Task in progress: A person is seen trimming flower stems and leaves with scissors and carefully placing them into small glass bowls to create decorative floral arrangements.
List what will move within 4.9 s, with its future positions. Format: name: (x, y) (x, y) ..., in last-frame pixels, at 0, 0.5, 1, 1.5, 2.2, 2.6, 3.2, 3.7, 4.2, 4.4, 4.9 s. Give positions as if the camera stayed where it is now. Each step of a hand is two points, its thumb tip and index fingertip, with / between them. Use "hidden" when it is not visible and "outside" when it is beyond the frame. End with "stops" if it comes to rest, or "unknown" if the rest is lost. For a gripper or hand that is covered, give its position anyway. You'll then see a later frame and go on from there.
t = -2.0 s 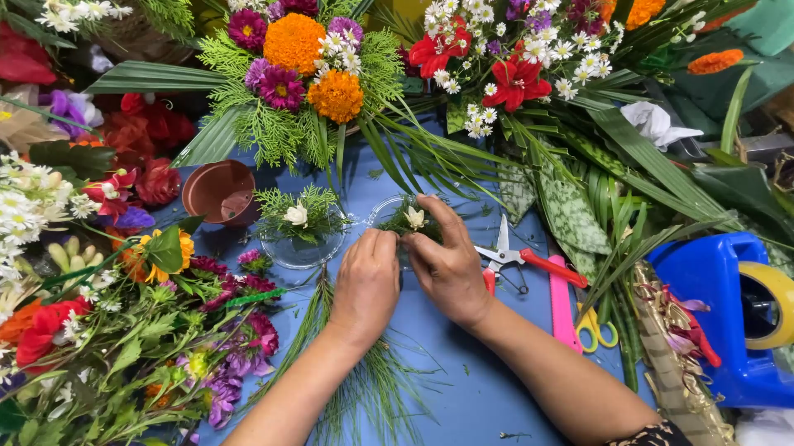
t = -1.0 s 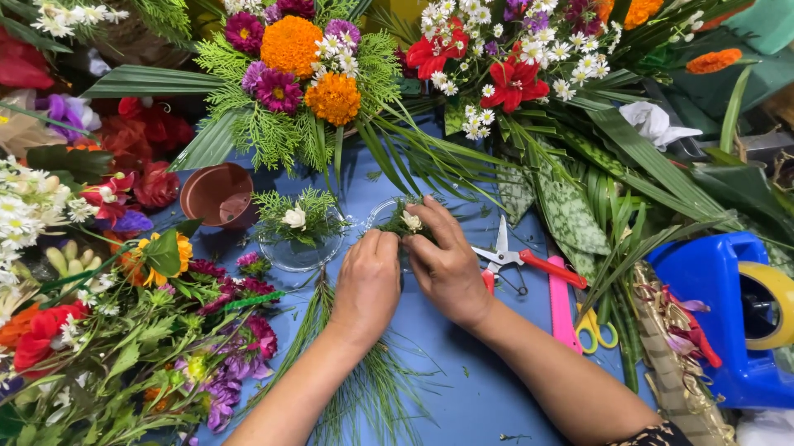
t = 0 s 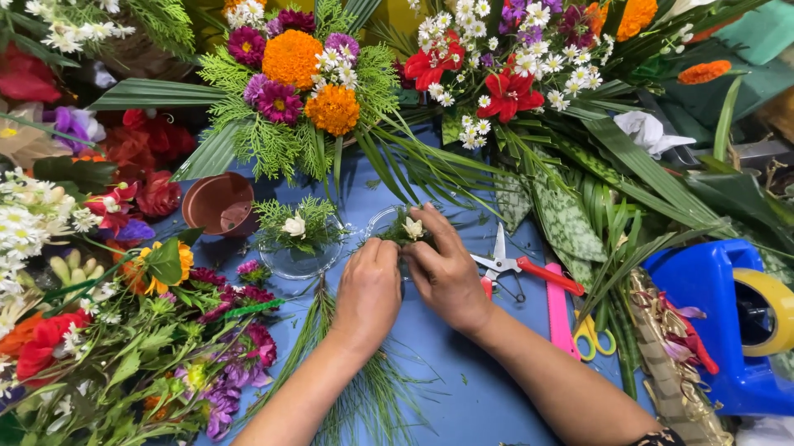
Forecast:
left hand: (390, 261)/(395, 255) (388, 264)/(395, 258) (387, 263)/(394, 249) (388, 270)/(393, 259) (393, 272)/(397, 266) (393, 272)/(400, 260) (386, 267)/(393, 262) (385, 263)/(391, 257) (381, 267)/(389, 254) (382, 276)/(388, 268) (370, 267)/(378, 246)
right hand: (406, 250)/(406, 250) (410, 257)/(408, 253) (447, 256)/(438, 246) (440, 258)/(441, 247) (404, 261)/(405, 256) (403, 257)/(405, 256) (408, 260)/(411, 263) (413, 261)/(414, 263) (422, 259)/(421, 257) (445, 250)/(444, 246) (443, 254)/(448, 227)

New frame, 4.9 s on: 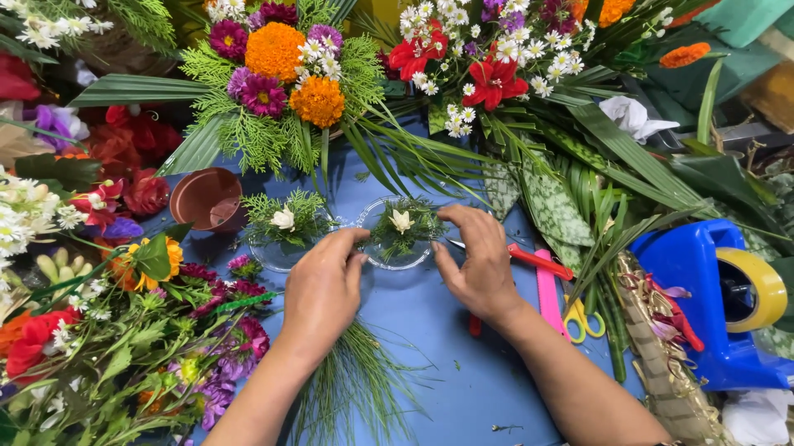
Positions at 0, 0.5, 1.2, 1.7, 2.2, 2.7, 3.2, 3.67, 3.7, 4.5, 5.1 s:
left hand: (361, 258)/(368, 237) (372, 285)/(382, 258) (361, 290)/(375, 256) (403, 307)/(405, 268) (416, 332)/(418, 286) (410, 325)/(414, 293) (398, 308)/(404, 315) (400, 310)/(411, 302) (404, 314)/(412, 306) (412, 319)/(407, 312) (383, 300)/(400, 283)
right hand: (433, 243)/(438, 215) (424, 253)/(428, 216) (422, 250)/(427, 215) (410, 306)/(404, 281) (414, 329)/(410, 325) (420, 316)/(420, 320) (429, 293)/(430, 297) (420, 300)/(420, 303) (419, 302)/(419, 304) (421, 307)/(418, 308) (474, 274)/(494, 240)

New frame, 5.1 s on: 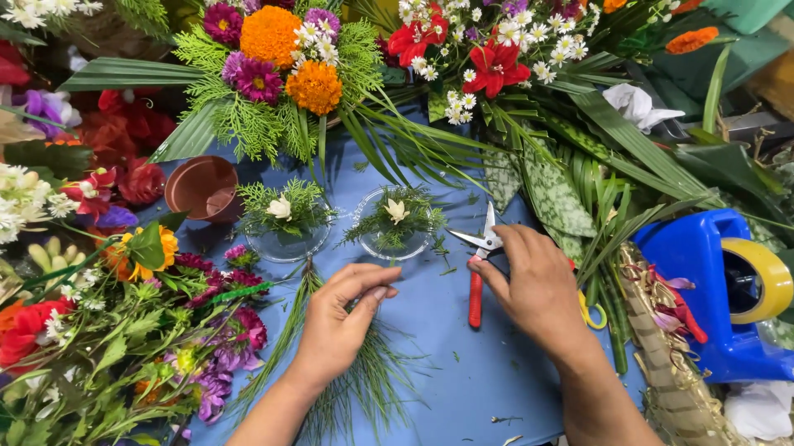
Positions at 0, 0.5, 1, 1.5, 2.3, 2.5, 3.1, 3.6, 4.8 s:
red-handled pruning snips: (490, 244) (487, 250) (486, 251) (498, 260) (423, 310) (425, 310) (426, 315) (428, 318) (479, 256)
thin short green stem: hidden hidden hidden hidden (376, 280) (377, 282) (382, 284) (385, 286) (389, 295)
left hand: (381, 290)/(399, 273) (376, 286)/(383, 264) (376, 287)/(385, 263) (374, 287)/(380, 257) (378, 292)/(384, 259) (379, 292)/(387, 261) (383, 297)/(392, 264) (386, 299)/(395, 265) (390, 302)/(400, 268)
right hand: (474, 264)/(495, 230) (477, 280)/(499, 235) (488, 274)/(506, 256) (519, 286)/(513, 241) (425, 324)/(417, 309) (428, 324)/(420, 312) (429, 326)/(419, 313) (434, 328)/(436, 325) (472, 272)/(500, 249)

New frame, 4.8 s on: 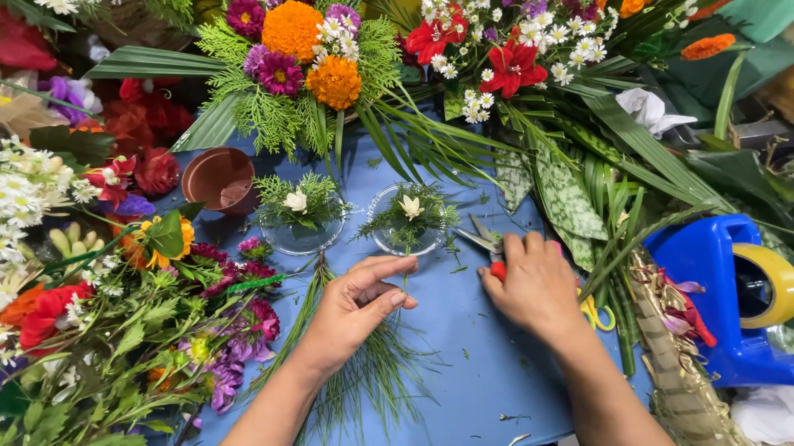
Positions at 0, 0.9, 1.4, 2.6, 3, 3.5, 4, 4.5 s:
red-handled pruning snips: (495, 253) (461, 257) stops
thin short green stem: (403, 290) (405, 291) (405, 291) (436, 322) (428, 313) (432, 328) (432, 293) hidden
left hand: (404, 296)/(414, 263) (404, 296)/(417, 265) (406, 298)/(417, 267) (420, 311)/(419, 273) (420, 311)/(413, 254) (432, 320)/(415, 245) (426, 306)/(431, 296) (426, 313)/(429, 309)
right hand: (482, 271)/(510, 248) (500, 244)/(530, 240) (440, 260)/(444, 229) (441, 307)/(438, 306) (428, 307)/(423, 304) (431, 317)/(427, 315) (441, 287)/(438, 287) (439, 304)/(429, 303)

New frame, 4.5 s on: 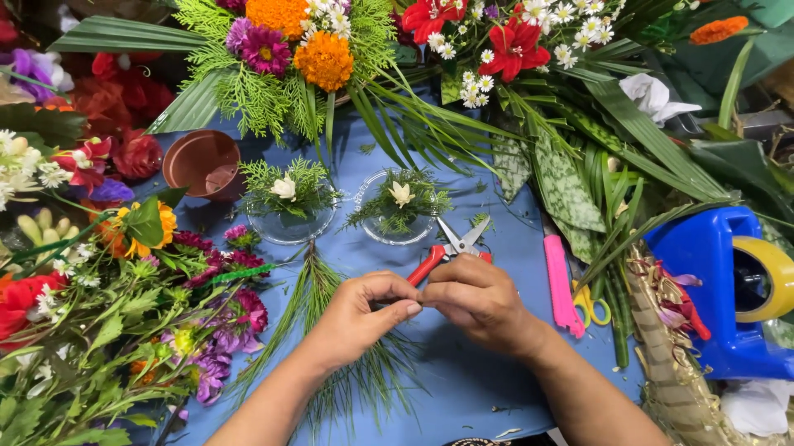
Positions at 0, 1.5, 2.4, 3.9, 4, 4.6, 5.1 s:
red-handled pruning snips: (460, 250) (469, 252) (501, 256) (441, 291) (441, 291) (443, 291) (451, 298)
thin short green stem: hidden (375, 247) (372, 208) (403, 229) (403, 229) (408, 233) (416, 243)
left hand: (419, 306)/(422, 302) (379, 254)/(382, 250) (377, 217)/(379, 213) (406, 243)/(402, 238) (406, 243)/(404, 239) (409, 247)/(407, 244) (419, 255)/(414, 252)
right hand: (432, 298)/(422, 296) (442, 308)/(470, 246) (505, 284)/(507, 234) (431, 307)/(424, 278) (431, 307)/(426, 280) (433, 307)/(430, 282) (440, 313)/(436, 290)

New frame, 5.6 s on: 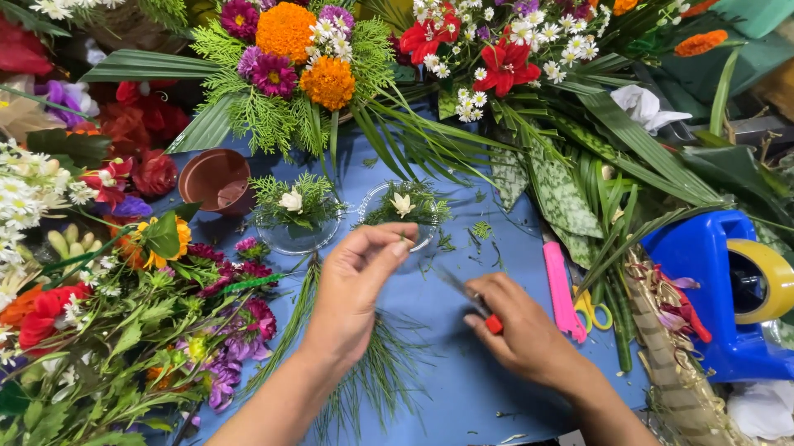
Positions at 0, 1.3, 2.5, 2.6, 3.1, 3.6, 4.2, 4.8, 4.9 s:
red-handled pruning snips: (478, 304) (502, 257) stops
thin short green stem: (404, 239) hidden hidden hidden hidden (444, 247) (416, 246) hidden hidden
left hand: (407, 249)/(405, 244) (440, 288)/(440, 291) (439, 289)/(434, 299) (437, 289)/(433, 296) (439, 277)/(438, 276) (414, 279)/(403, 242) (396, 247)/(369, 196) (397, 245)/(373, 180) (397, 245)/(374, 180)
right hand: (467, 318)/(465, 292) (459, 279)/(439, 277) (453, 277)/(443, 280) (446, 281)/(440, 279) (452, 269)/(446, 267) (451, 251)/(451, 245) (426, 238)/(422, 237) (417, 231)/(410, 230) (417, 232)/(410, 229)

